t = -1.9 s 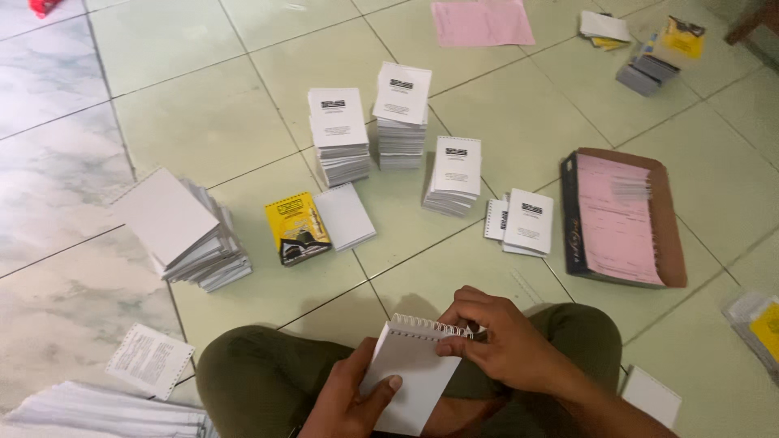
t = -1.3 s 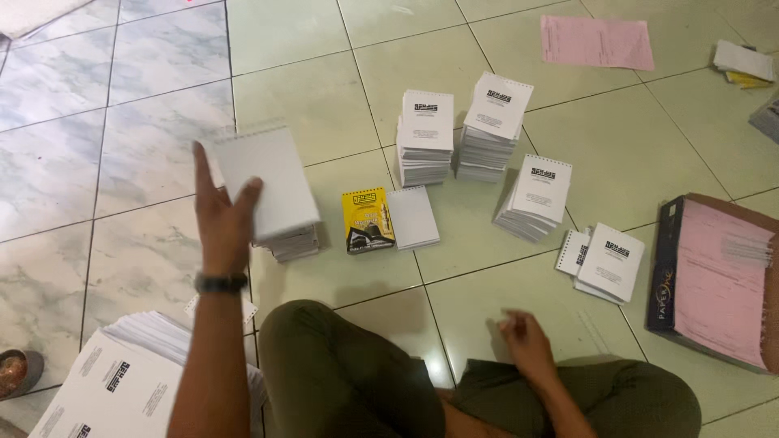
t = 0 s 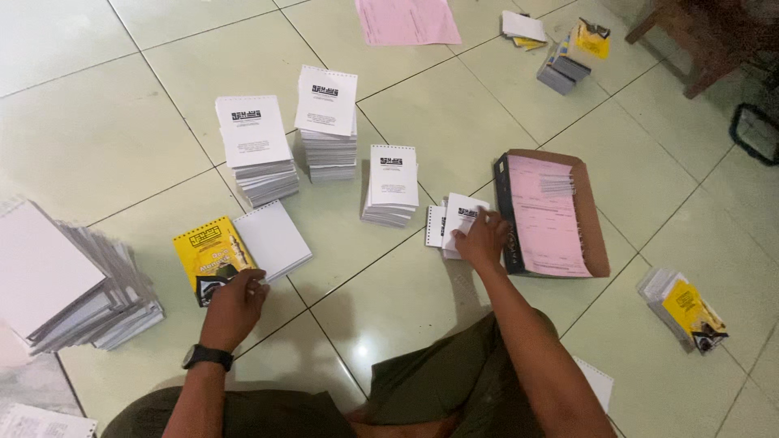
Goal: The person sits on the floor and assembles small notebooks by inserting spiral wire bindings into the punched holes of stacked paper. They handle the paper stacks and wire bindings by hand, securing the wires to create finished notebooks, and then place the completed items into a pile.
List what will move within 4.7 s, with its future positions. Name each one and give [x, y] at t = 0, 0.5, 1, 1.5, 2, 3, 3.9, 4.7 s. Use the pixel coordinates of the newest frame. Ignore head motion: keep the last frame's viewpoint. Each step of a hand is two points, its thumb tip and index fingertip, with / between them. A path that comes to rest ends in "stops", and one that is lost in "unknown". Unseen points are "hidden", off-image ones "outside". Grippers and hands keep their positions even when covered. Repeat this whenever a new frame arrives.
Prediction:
bundle of punched white pages: [465, 221] [467, 221] [472, 221] [461, 230] [358, 299] [364, 287] stops
left hand: [262, 289]/[262, 277] [259, 290]/[259, 278] [264, 293]/[260, 275] [411, 280]/[394, 260] [350, 298]/[326, 263] [352, 297]/[342, 274] [356, 300]/[328, 277] [351, 295]/[340, 284]
right hand: [454, 237]/[479, 212] [453, 252]/[444, 235] [467, 251]/[460, 241] [472, 264]/[477, 268] [373, 309]/[378, 277] [378, 300]/[386, 268] [376, 303]/[381, 269] [378, 297]/[379, 281]

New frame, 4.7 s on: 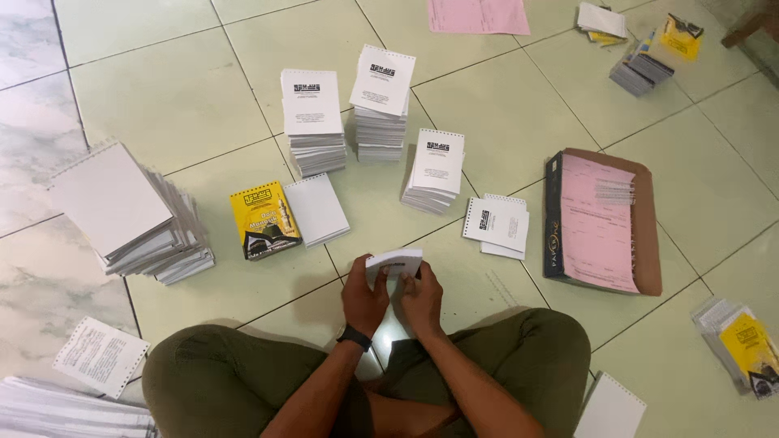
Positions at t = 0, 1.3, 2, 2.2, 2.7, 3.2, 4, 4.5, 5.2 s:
bundle of punched white pages: [393, 265] [392, 262] [317, 254] [255, 265] [230, 269] [256, 282] [270, 283] [272, 282] [290, 292]
yellow notebook cover: [265, 219] [265, 219] [265, 219] [265, 219] [259, 210] [247, 251] [249, 261] [250, 261] [257, 261]
blank white back cover: [316, 208] [316, 208] [316, 208] [316, 208] [316, 208] [316, 208] [319, 211] [319, 212] [309, 239]
left hand: [383, 268]/[374, 257] [376, 271]/[374, 256] [302, 251]/[282, 225] [242, 268]/[206, 260] [212, 266]/[184, 263] [226, 245]/[222, 250] [244, 255]/[224, 252] [244, 255]/[226, 251] [263, 251]/[251, 242]
right hand: [409, 276]/[412, 260] [407, 278]/[406, 260] [339, 270]/[336, 249] [306, 237]/[313, 226] [284, 220]/[289, 222] [287, 246]/[290, 234] [324, 224]/[340, 212] [326, 220]/[339, 213] [327, 239]/[329, 246]

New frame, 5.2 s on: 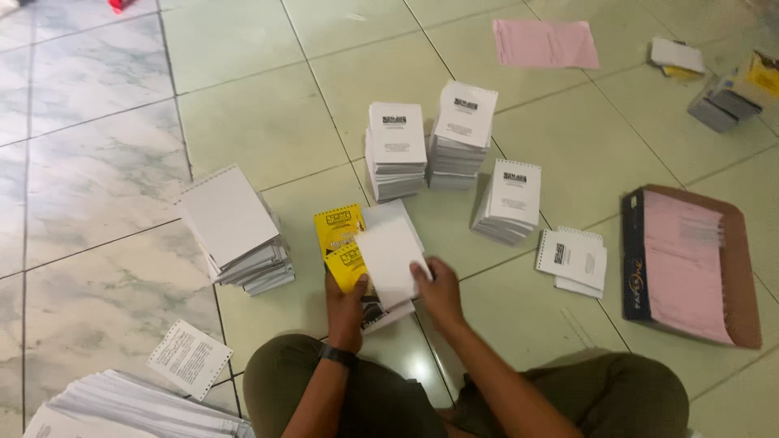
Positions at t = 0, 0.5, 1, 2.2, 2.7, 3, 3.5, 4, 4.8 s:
bundle of punched white pages: [383, 310] [460, 279] [467, 285] [460, 325] [483, 297] [479, 290] [476, 296] [465, 318] [481, 337]
yellow notebook cover: [353, 277] [431, 283] hidden hidden hidden hidden hidden hidden hidden
blank white back cover: [392, 260] [458, 283] hidden hidden hidden hidden hidden hidden hidden
spiral wire binding: hidden hidden hidden [520, 301] hidden hidden hidden [522, 300] [497, 302]
left hand: [363, 269]/[349, 259] [448, 285]/[443, 262] [456, 290]/[455, 279] [458, 317]/[455, 301] [475, 297]/[462, 276] [469, 296]/[468, 284] [470, 299]/[464, 282] [464, 309]/[458, 294] [479, 331]/[479, 316]
right hand: [416, 262]/[415, 268] [474, 289]/[478, 273] [481, 298]/[482, 285] [521, 305]/[527, 288] [501, 319]/[512, 285] [498, 310]/[494, 299] [490, 317]/[492, 312] [525, 305]/[526, 294] [503, 311]/[502, 298]

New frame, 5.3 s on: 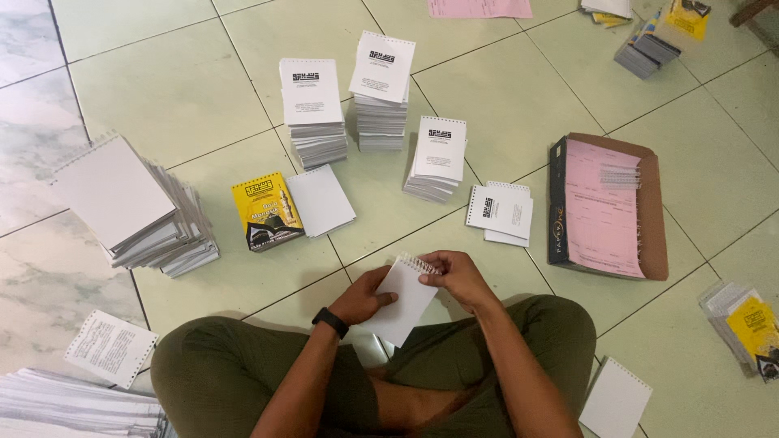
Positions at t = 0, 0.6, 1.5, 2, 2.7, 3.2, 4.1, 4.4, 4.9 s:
spiral wire binding: [419, 264] [428, 277] [421, 272] [421, 267] [417, 265] [411, 260] stops
left hand: [398, 295]/[408, 279] [400, 302]/[411, 289] [396, 303]/[407, 281] [396, 302]/[409, 282] [396, 298]/[406, 279] [393, 295]/[403, 278] [389, 290]/[398, 272] stops
right hand: [417, 281]/[419, 260] [410, 275]/[416, 269] [409, 269]/[409, 268] [409, 271]/[412, 269] [408, 277]/[417, 274] [414, 267]/[419, 265] [418, 273]/[427, 275] stops

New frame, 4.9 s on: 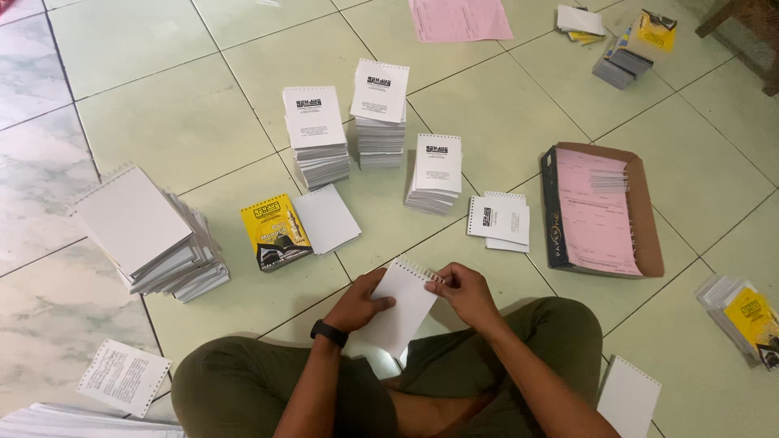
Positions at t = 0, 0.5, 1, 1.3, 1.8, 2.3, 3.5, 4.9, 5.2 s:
bundle of punched white pages: [398, 308] [400, 312] [404, 316] [405, 317] [408, 319] [411, 322] [416, 321] [400, 309] [388, 307]
spiral wire binding: [420, 270] [419, 272] [426, 276] [424, 278] [425, 279] [427, 279] [442, 291] [421, 271] [406, 266]
left hand: [395, 299]/[403, 280] [396, 302]/[405, 283] [402, 305]/[412, 284] [404, 306]/[414, 284] [406, 309]/[415, 290] [414, 313]/[421, 292] [414, 315]/[419, 296] [397, 303]/[405, 286] [384, 300]/[391, 283]
right hand: [428, 285]/[436, 281] [434, 285]/[440, 284] [431, 289]/[438, 284] [430, 288]/[438, 286] [427, 287]/[433, 283] [425, 289]/[432, 281] [425, 292]/[434, 289] [416, 279]/[423, 279] [396, 272]/[401, 267]

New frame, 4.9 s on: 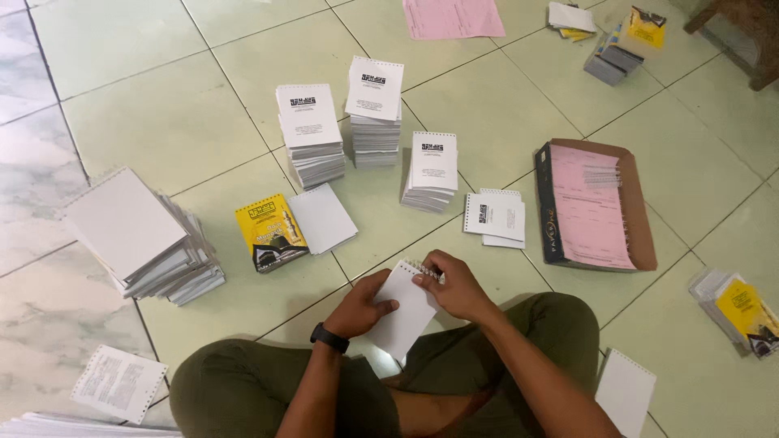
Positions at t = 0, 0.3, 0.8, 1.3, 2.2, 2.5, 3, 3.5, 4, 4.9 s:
bundle of punched white pages: [400, 309] [388, 307] [239, 244] [123, 214] stops
spiral wire binding: [421, 270] [405, 266] hidden hidden hidden hidden hidden hidden hidden hidden
bundle of punched white pages: [494, 215] [494, 215] [494, 215] [494, 215] [482, 229] [406, 255] [389, 247] [203, 274] [207, 299] [218, 301]
left hand: [398, 303]/[405, 285] [384, 300]/[391, 282] [234, 243]/[187, 229] [118, 228]/[75, 220] [372, 289]/[363, 264] [401, 258]/[394, 242] [377, 254]/[375, 248] [198, 278]/[162, 264] [196, 299]/[168, 292] [202, 299]/[178, 289]
right hand: [416, 279]/[423, 278] [396, 272]/[401, 266] [389, 269]/[399, 254] [439, 263]/[443, 252] [500, 243]/[501, 224] [416, 271]/[419, 252] [397, 262]/[397, 255] [282, 262]/[259, 239] [288, 263]/[273, 251] [281, 246]/[285, 256]

